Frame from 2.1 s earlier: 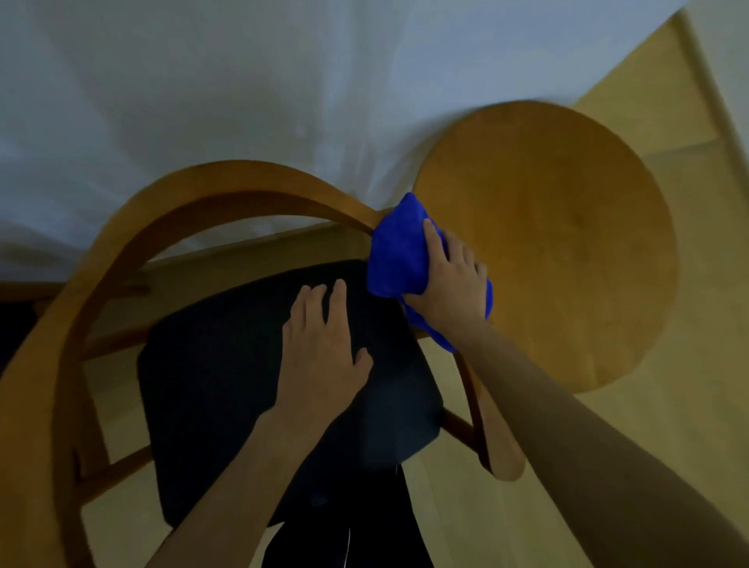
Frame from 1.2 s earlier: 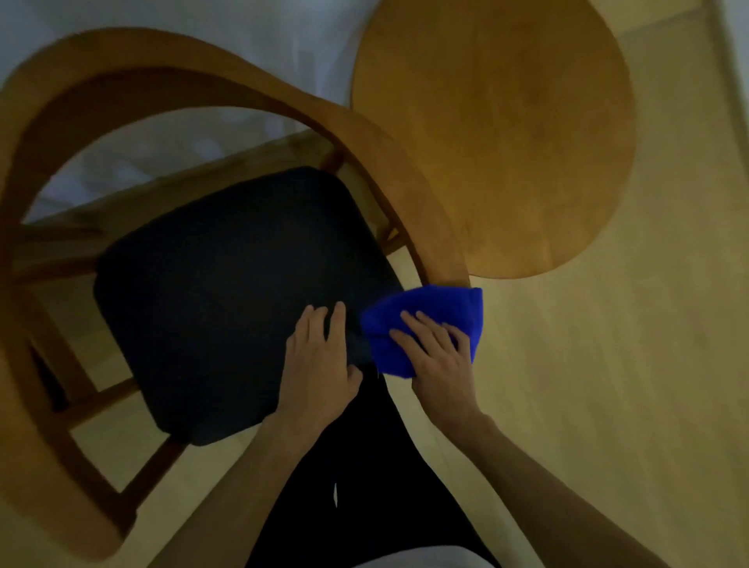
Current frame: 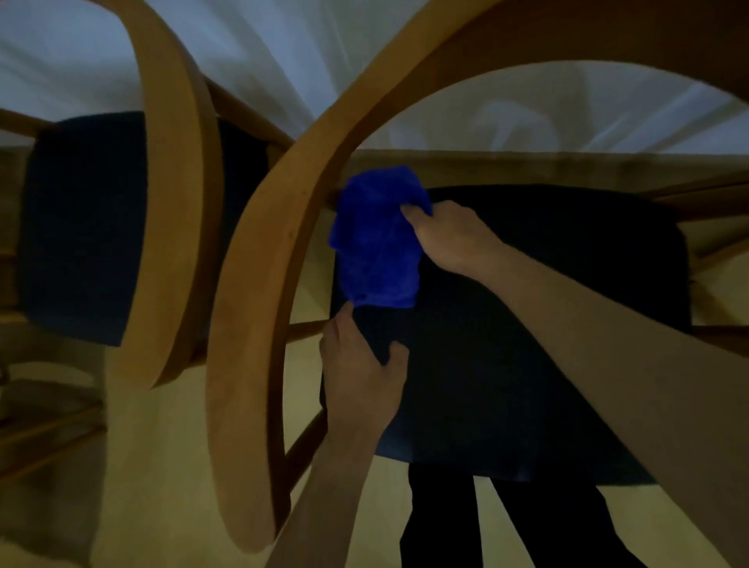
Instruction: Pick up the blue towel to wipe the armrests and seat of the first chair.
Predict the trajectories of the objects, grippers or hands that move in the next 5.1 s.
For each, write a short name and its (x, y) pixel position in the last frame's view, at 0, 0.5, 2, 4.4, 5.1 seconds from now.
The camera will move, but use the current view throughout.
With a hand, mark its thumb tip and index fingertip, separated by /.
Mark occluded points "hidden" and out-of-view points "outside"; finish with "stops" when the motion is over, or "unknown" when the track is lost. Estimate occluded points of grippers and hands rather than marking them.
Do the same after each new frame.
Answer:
blue towel: (379, 238) (412, 268) (431, 268) (378, 255) (366, 256)
left hand: (398, 340)/(351, 296) (407, 326)/(358, 275) (393, 247)/(388, 233) (377, 314)/(351, 293) (386, 340)/(358, 315)
right hand: (399, 205)/(405, 234) (436, 207)/(421, 245) (424, 257)/(428, 244) (345, 213)/(336, 200) (328, 217)/(333, 182)

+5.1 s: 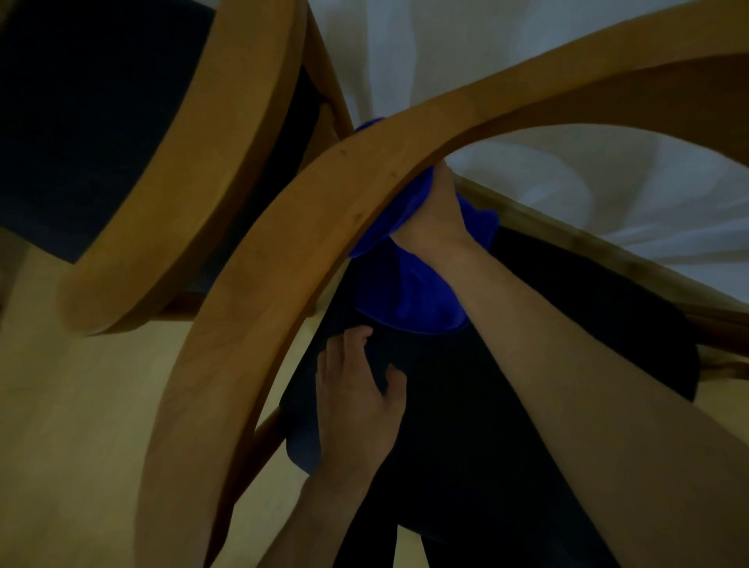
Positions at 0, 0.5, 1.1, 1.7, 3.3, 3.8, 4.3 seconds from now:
blue towel: (408, 263) (410, 265) (405, 269) (414, 378) hidden hidden (286, 510)
left hand: (395, 364)/(373, 324) (401, 343)/(381, 303) (387, 354)/(363, 314) (363, 481)/(344, 426) (212, 534)/(188, 490) (186, 561)/(177, 504) outside/(193, 520)
right hand: (380, 205)/(412, 169) (376, 197)/(390, 194) (410, 217)/(405, 229) (424, 419)/(435, 351) unknown

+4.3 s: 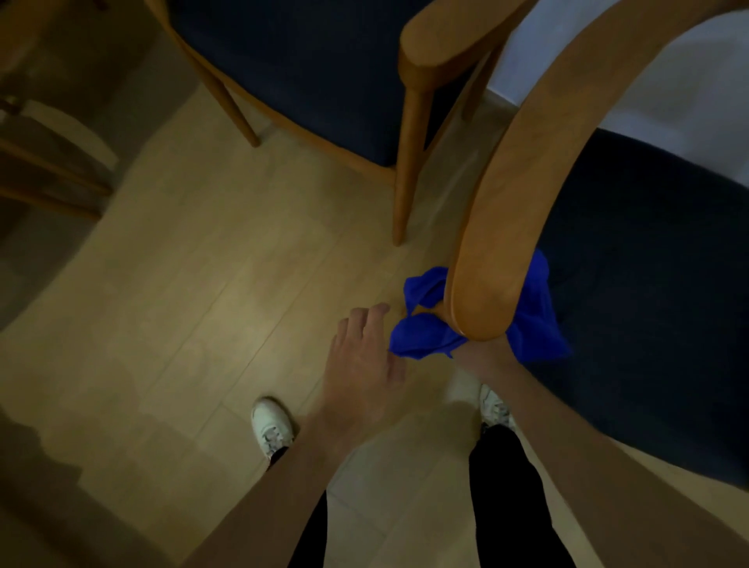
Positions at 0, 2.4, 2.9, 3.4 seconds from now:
blue towel: (454, 328) hidden hidden outside
left hand: (392, 355)/(387, 307) (741, 564)/outside outside outside

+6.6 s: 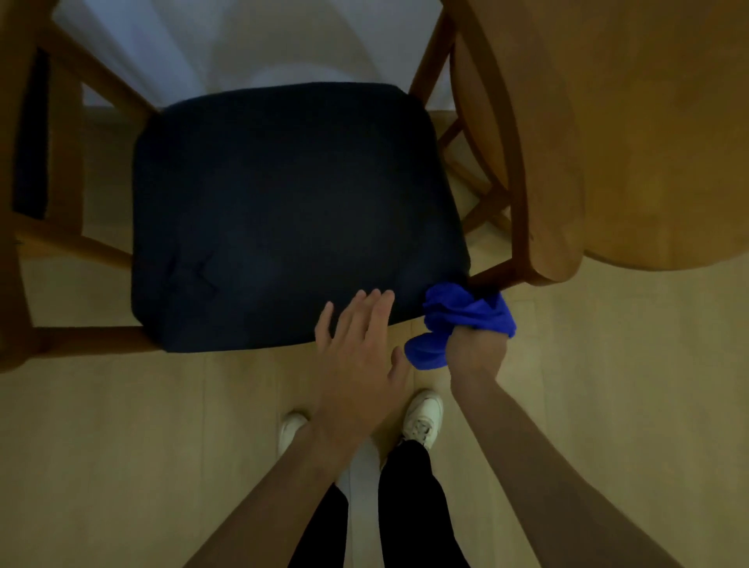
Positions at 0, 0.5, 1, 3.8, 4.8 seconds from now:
blue towel: (459, 317) (424, 226) (386, 125) (384, 127) (390, 93)
left hand: (395, 350)/(386, 296) (271, 287)/(260, 220) (302, 136)/(291, 71) (322, 125)/(328, 83) (317, 135)/(323, 89)

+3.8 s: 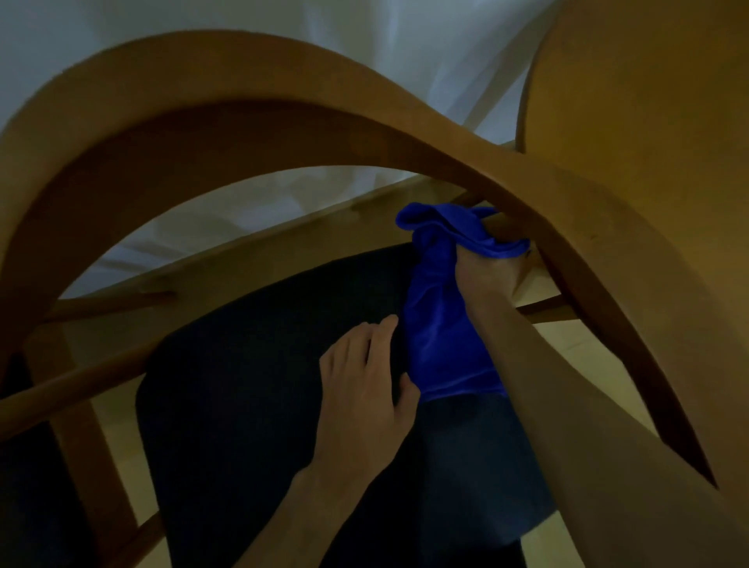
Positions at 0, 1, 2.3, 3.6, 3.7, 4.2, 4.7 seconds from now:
blue towel: (445, 293) (470, 295) (334, 415) (302, 372) (284, 382) (169, 302) (348, 499)
left hand: (406, 375)/(393, 316) (425, 426)/(407, 358) (302, 436)/(320, 359) (211, 323)/(205, 270) (134, 314)/(152, 282) outside/(4, 343) outside
right hand: (458, 235)/(471, 231) (506, 272)/(517, 260) (358, 393)/(346, 269) (197, 282)/(222, 265) (253, 328)/(252, 253) (368, 273)/(335, 252) outside

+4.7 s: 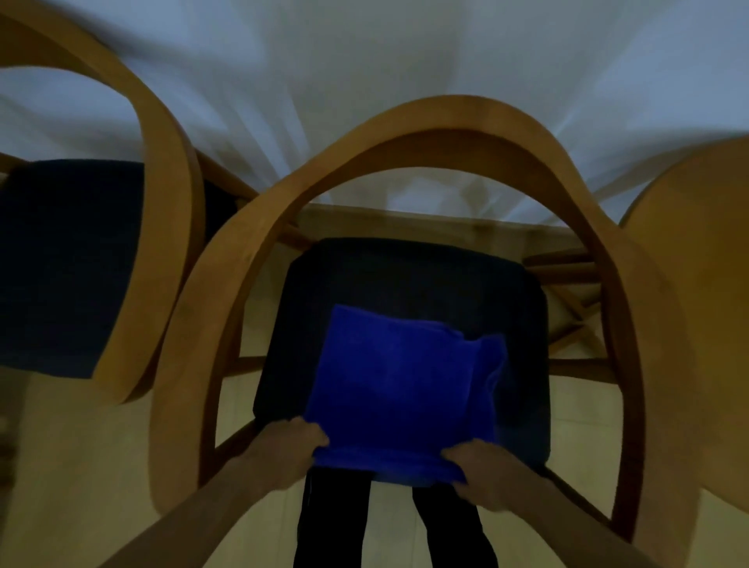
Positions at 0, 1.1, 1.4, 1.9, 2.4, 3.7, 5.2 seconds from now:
blue towel: (404, 392) (411, 353) (412, 347) (406, 330) (357, 255) (326, 265) (330, 315)
left hand: (318, 452)/(321, 458) (389, 387)/(387, 339) (390, 374)/(388, 325) (374, 340)/(379, 303) (330, 273)/(327, 253) (297, 290)/(307, 261) (298, 353)/(307, 332)
right hand: (451, 483)/(446, 474) (410, 401)/(432, 342) (417, 377)/(430, 333) (426, 351)/(421, 328) (380, 239)/(361, 224) (349, 269)/(331, 236) (355, 327)/(328, 308)

